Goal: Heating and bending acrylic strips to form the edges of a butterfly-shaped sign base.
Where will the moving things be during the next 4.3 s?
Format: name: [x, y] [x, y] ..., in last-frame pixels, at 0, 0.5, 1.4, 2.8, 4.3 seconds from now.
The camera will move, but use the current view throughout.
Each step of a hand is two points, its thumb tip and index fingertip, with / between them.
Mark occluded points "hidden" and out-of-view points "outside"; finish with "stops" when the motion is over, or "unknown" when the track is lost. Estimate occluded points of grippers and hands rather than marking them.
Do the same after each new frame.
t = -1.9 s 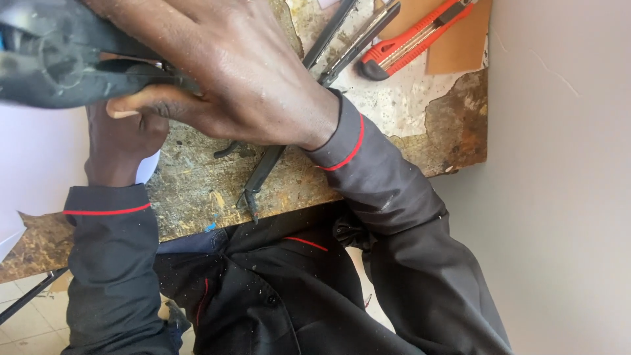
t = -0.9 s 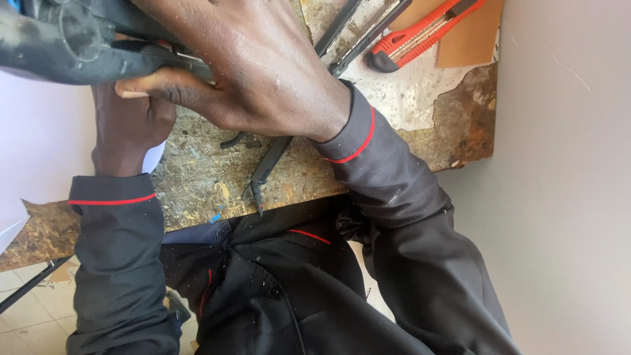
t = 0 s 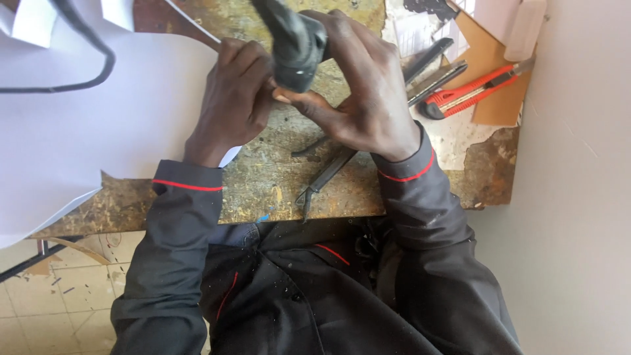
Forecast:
black corded hair straightener: [299, 54] [305, 64] [310, 71] [317, 59] [316, 62]
long white acrylic strip: [192, 22] [177, 11] [183, 13] outside outside
left hand: [280, 83]/[268, 83] [278, 84]/[280, 76] [282, 83]/[283, 73] [277, 78]/[286, 79] [278, 84]/[289, 75]
right hand: [274, 96]/[298, 18] [278, 101]/[301, 24] [277, 101]/[297, 51] [288, 91]/[296, 32] [292, 93]/[297, 33]

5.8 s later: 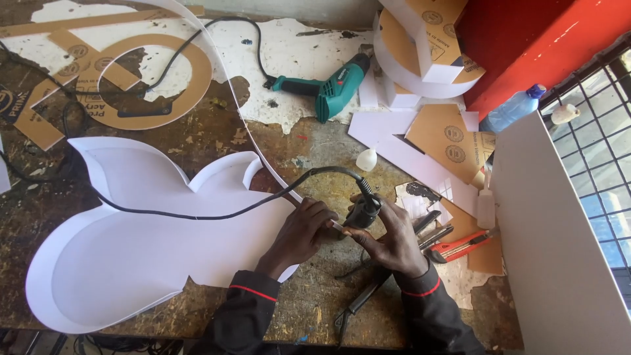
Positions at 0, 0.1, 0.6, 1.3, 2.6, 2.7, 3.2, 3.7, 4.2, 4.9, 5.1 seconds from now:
long white acrylic strip: [240, 118] [240, 117] [238, 112] [234, 101] [233, 100] [233, 102] [233, 105] [233, 104] [238, 114] [250, 142] [264, 144]
right hand: [346, 231]/[352, 204] [347, 230]/[352, 204] [347, 230]/[353, 204] [345, 235]/[357, 191] [347, 234]/[355, 198] [347, 233]/[354, 198] stops

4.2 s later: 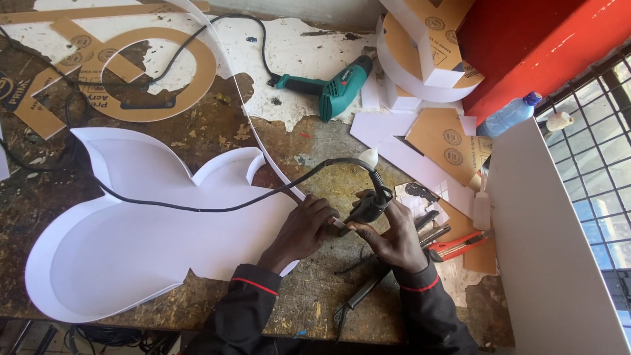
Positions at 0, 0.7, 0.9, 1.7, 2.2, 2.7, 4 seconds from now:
black corded hair straightener: [366, 209] [367, 209] [366, 210] [362, 210] [352, 207] [354, 206] [376, 231]
long white acrylic strip: [245, 108] [255, 137] [270, 139] [299, 143] [307, 150] [324, 160] [317, 170]
left hand: [326, 227]/[332, 224] [328, 221]/[339, 214] [328, 221]/[341, 210] [326, 208]/[328, 190] [329, 220]/[334, 200] [335, 216]/[329, 202] [330, 221]/[338, 211]
right hand: [350, 224]/[357, 199] [349, 226]/[358, 199] [346, 226]/[356, 198] [346, 227]/[356, 199] [356, 224]/[364, 189] [361, 225]/[366, 189] [362, 244]/[372, 214]

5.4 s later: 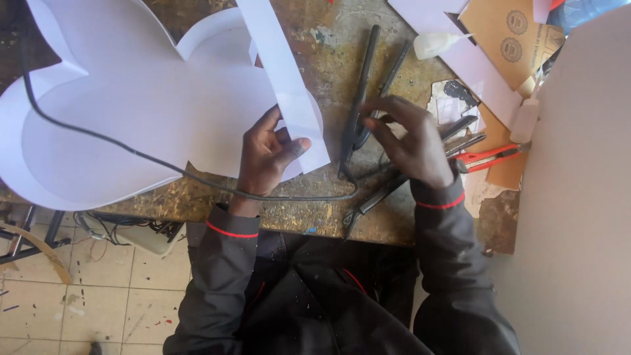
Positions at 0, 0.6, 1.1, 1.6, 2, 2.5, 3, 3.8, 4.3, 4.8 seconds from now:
long white acrylic strip: [283, 74] [345, 63] [366, 52] [291, 57] [280, 75] [285, 88] [279, 101] [281, 104] [279, 104] [276, 107]
left hand: [307, 144]/[291, 98] [318, 178]/[323, 154] [302, 254]/[309, 263] [288, 122]/[291, 113] [285, 121]/[288, 115] [285, 116]/[287, 112] [279, 118]/[275, 117] [277, 119]/[268, 123] [273, 117]/[285, 114] [276, 118]/[290, 108]
right hand: [364, 121]/[357, 106] [343, 136]/[342, 118] [348, 103]/[342, 90] [278, 102]/[264, 76] [271, 116]/[270, 113] [286, 110]/[297, 112] [295, 117]/[299, 109] [294, 120]/[296, 114] [293, 116]/[296, 111] [299, 108]/[301, 108]

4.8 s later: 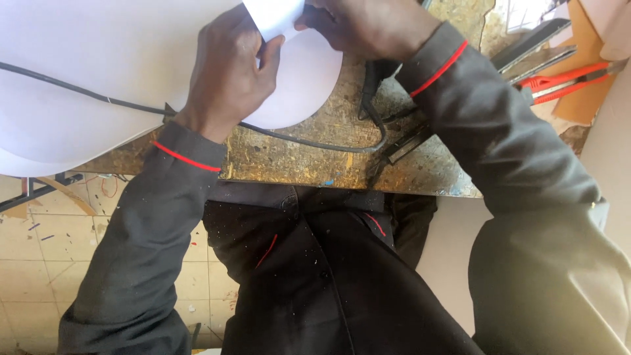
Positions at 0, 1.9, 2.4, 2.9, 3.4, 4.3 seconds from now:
long white acrylic strip: [274, 16] [279, 29] [278, 29] [267, 14] [278, 19] [273, 17]
left hand: [276, 36]/[295, 19] [283, 49]/[223, 75] [285, 58]/[274, 43] [284, 58]/[281, 54] [247, 57]/[265, 54] [275, 68]/[285, 57]

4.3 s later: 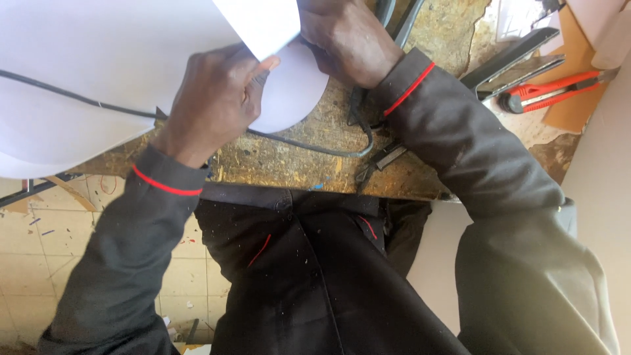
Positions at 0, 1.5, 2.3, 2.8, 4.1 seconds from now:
long white acrylic strip: [262, 24] [261, 89] [276, 82] [268, 94] [259, 24]
left hand: [265, 74]/[274, 63] [260, 136]/[248, 130] [279, 136]/[259, 137] [234, 147]/[254, 126] [245, 69]/[272, 52]
right hand: [307, 30]/[307, 43] [257, 116]/[254, 105] [273, 101]/[270, 103] [269, 106]/[265, 102] [291, 40]/[290, 49]

